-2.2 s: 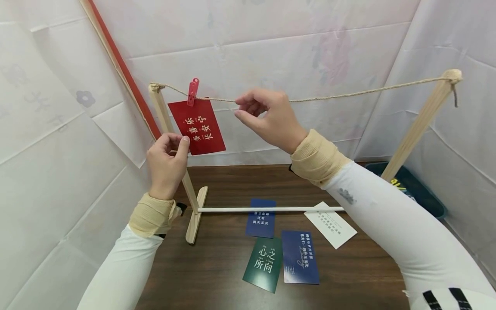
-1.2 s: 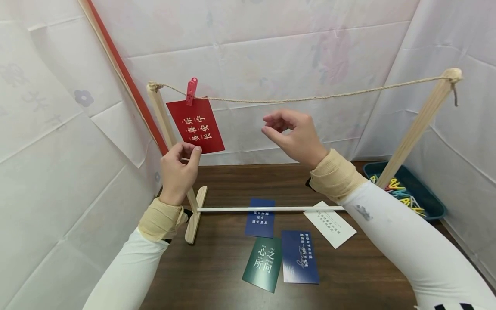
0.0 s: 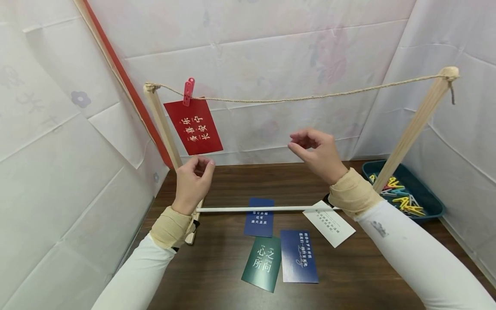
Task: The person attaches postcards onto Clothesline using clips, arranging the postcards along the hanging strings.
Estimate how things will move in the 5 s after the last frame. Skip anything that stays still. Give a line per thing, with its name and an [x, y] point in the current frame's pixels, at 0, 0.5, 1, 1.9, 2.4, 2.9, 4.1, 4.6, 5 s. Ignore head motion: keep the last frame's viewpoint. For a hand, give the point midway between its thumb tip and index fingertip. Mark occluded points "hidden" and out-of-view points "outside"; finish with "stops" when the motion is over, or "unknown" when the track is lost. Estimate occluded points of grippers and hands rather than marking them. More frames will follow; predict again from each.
left hand: [204, 164] [211, 170] [215, 176] [225, 188] [230, 195] [238, 204] [253, 227] [256, 235] [260, 245]
right hand: [284, 143] [292, 148] [299, 155] [311, 166] [316, 172] [323, 178] [339, 190] [349, 193] [362, 194]

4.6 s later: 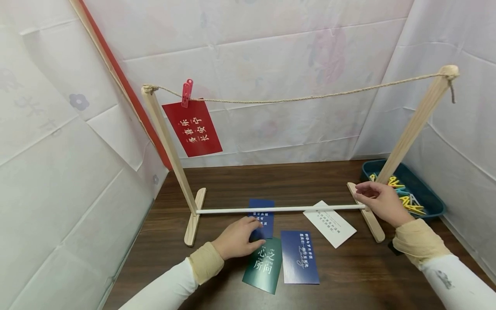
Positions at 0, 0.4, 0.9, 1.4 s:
left hand: [257, 236] [261, 246] [262, 250] [261, 252]
right hand: [349, 193] [362, 194] [377, 193] [388, 190]

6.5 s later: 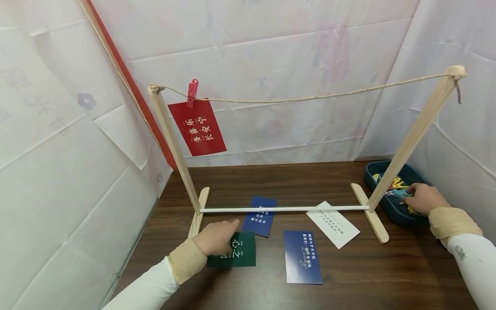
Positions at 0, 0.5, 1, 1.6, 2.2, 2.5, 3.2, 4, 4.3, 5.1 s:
dark green postcard: [232, 250] [232, 246] [236, 240] [243, 222] [247, 207] [247, 203] [247, 189] [246, 175] [246, 171] [244, 161]
teal clothespin: [401, 194] [403, 193] [405, 193] [404, 193] [407, 192] [408, 190] [412, 187] [417, 181] [417, 179] [414, 174]
left hand: [226, 244] [228, 237] [230, 233] [233, 218] [233, 206] [233, 201] [230, 189] [229, 175] [229, 172] [227, 162]

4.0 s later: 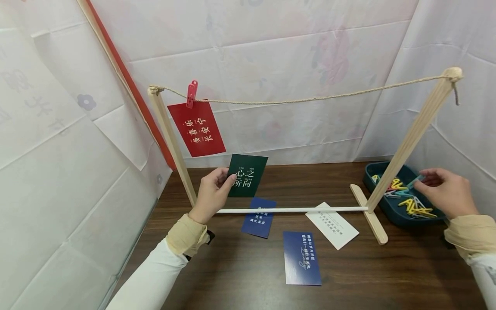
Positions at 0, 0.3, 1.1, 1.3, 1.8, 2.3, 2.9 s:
dark green postcard: [246, 176] [245, 172] [244, 162] [242, 159] [240, 154] [239, 149] [238, 145]
teal clothespin: [415, 182] [416, 180] [413, 175] [411, 174] [401, 171] [384, 166] [369, 161]
left hand: [228, 176] [228, 173] [227, 163] [225, 159] [224, 154] [222, 150] [221, 145]
right hand: [415, 180] [416, 177] [414, 173] [412, 172] [400, 168] [383, 164] [367, 161]

